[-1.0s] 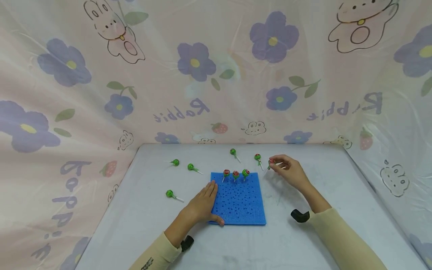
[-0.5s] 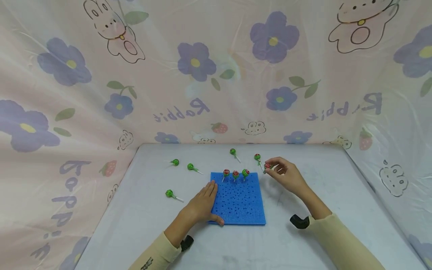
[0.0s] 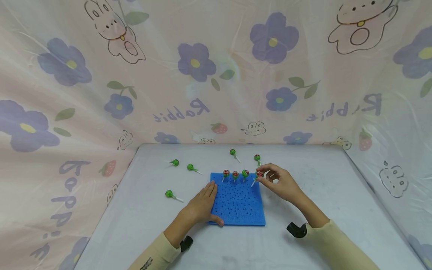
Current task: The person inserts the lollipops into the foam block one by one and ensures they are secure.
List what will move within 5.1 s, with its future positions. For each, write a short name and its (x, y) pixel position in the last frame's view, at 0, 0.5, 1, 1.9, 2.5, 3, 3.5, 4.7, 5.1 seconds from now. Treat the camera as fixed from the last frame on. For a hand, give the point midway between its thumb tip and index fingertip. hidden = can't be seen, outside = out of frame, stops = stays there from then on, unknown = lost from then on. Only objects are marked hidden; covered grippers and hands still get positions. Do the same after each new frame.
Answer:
green and red wrapped lollipop: (259, 175) (247, 180) (239, 180) (232, 182) (228, 183) (225, 185) stops
right hand: (260, 176) (249, 181) (240, 182) (232, 184) (228, 186) (225, 187) (224, 189) (226, 188) (228, 188)

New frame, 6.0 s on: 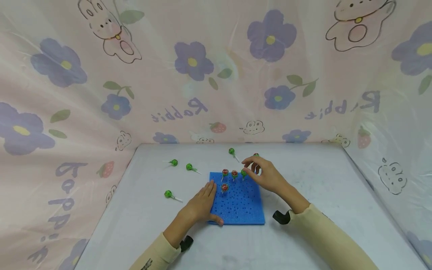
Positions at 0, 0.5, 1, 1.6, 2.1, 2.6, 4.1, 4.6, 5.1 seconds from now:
green and red wrapped lollipop: (256, 156) (256, 156) (256, 156) (256, 156) (257, 156) (258, 156) (259, 158) (254, 165) (248, 172)
right hand: (245, 168) (259, 159) (261, 157) (259, 156) (258, 157) (259, 158) (260, 160) (254, 166) (248, 175)

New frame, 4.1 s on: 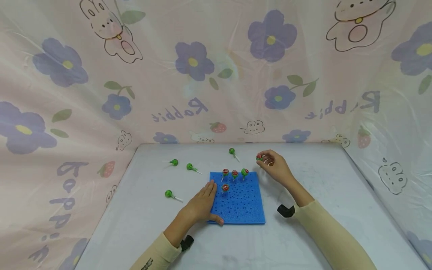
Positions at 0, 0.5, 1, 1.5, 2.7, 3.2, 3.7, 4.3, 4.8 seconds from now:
green and red wrapped lollipop: (260, 158) (254, 164) (248, 172) (244, 178) (237, 184) stops
right hand: (260, 160) (254, 166) (248, 175) (244, 181) (238, 187) (237, 188) (236, 190) (236, 189) (242, 183)

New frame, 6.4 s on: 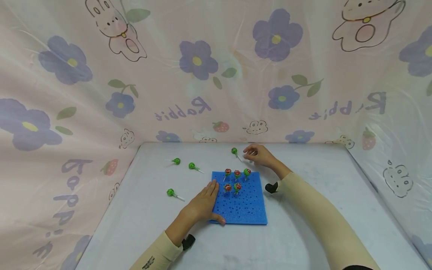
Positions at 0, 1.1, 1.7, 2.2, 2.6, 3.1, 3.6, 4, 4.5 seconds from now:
green and red wrapped lollipop: (234, 151) (235, 151) (238, 156) (240, 158) (247, 158) (256, 154) (261, 158) (263, 161) (262, 170)
right hand: (246, 155) (242, 158) (243, 157) (240, 161) (247, 160) (256, 156) (262, 158) (264, 162) (264, 172)

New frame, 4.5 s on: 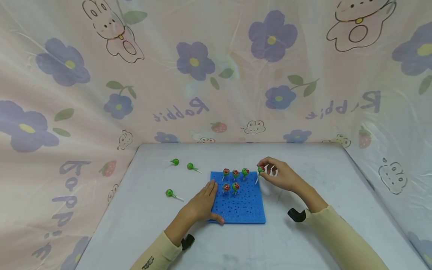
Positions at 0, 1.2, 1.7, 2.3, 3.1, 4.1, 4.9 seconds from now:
green and red wrapped lollipop: (260, 170) (250, 184) (249, 184) stops
right hand: (262, 171) (251, 187) (250, 187) (248, 189) (248, 191) (250, 188) (255, 191)

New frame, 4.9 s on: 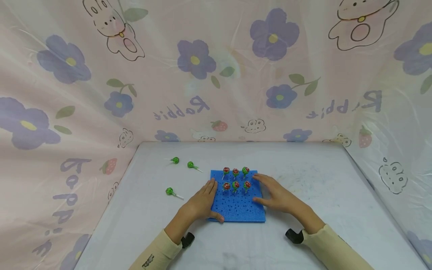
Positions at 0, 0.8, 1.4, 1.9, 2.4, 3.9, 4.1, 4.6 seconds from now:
green wrapped lollipop: (169, 191) (169, 191) (169, 191) (169, 191) (170, 190) (179, 185) (184, 183) (195, 183)

